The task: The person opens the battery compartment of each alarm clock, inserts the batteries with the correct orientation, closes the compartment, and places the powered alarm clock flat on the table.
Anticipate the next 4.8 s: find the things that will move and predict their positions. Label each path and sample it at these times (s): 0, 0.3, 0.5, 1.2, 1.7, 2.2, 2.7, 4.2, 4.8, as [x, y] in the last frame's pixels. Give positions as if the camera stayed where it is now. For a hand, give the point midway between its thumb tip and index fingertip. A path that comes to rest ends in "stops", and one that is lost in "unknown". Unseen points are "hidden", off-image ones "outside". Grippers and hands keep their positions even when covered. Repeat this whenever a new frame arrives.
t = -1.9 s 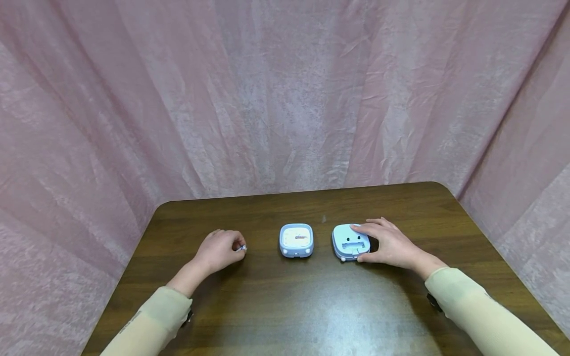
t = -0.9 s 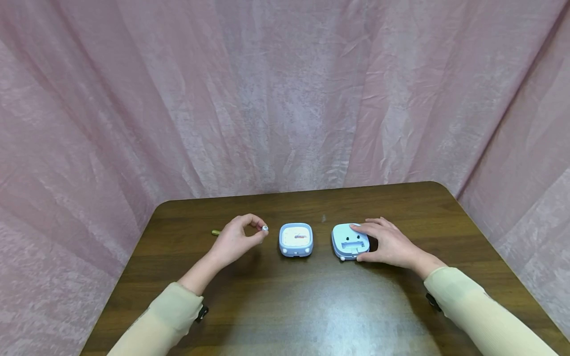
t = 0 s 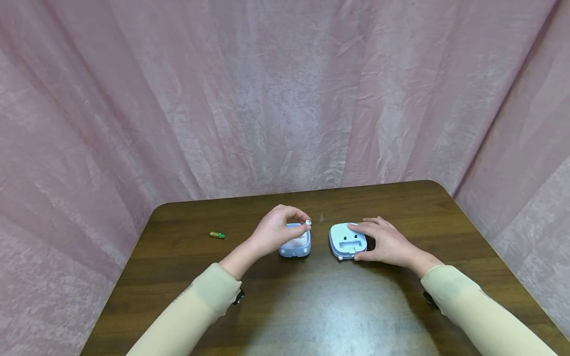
white battery: [307, 223] [320, 224] [329, 225] [349, 226] [354, 231] [357, 235] [357, 239] [354, 242] hidden
left hand: [307, 225] [319, 226] [328, 226] [349, 227] [353, 232] [356, 235] [357, 240] [355, 241] [353, 247]

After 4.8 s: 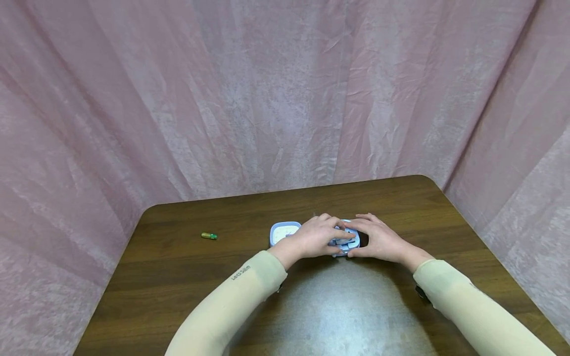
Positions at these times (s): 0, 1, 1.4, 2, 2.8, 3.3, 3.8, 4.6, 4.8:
left hand: [345, 244] [344, 245] [344, 245] [343, 246] [337, 237] [332, 230] [333, 232] stops

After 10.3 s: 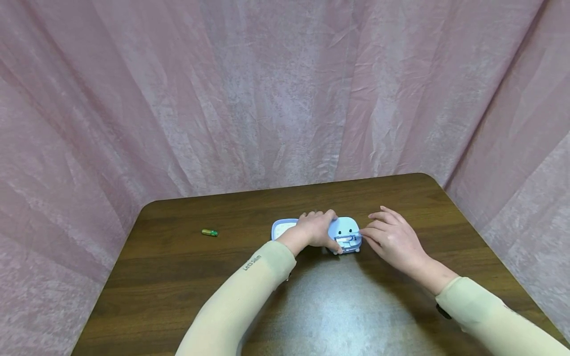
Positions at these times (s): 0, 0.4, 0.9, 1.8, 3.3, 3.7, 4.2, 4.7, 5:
light blue battery cover: [355, 234] [348, 237] [344, 239] stops
right hand: [360, 234] [351, 237] [348, 239] [347, 239] [346, 241] [347, 240] [349, 233] [346, 233] [344, 234]

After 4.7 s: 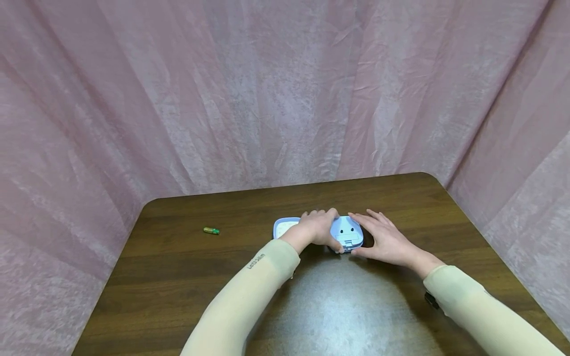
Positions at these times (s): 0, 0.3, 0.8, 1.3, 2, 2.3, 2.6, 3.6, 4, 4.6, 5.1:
light blue alarm clock: [346, 233] [345, 233] [345, 234] [345, 233] [347, 233] [347, 229] [347, 228] [348, 222] [348, 218] stops
light blue battery cover: [347, 241] [347, 241] [347, 241] [347, 240] [348, 241] [349, 237] [349, 235] [351, 228] [353, 224] stops
left hand: [338, 232] [338, 233] [338, 232] [337, 232] [337, 232] [340, 228] [339, 225] [331, 219] [331, 219] [334, 218] [337, 216]

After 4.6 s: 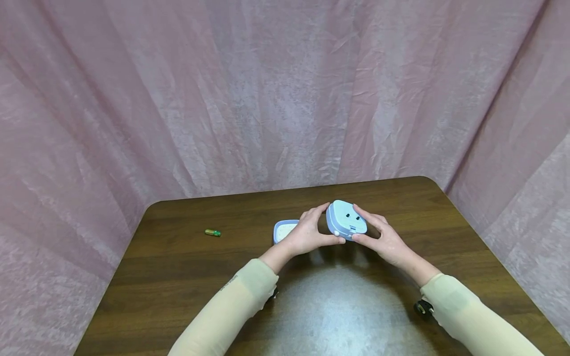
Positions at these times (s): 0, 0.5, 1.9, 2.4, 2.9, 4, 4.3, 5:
right hand: [351, 221] [351, 221] [348, 220] [340, 221] [336, 224] [348, 217] stops

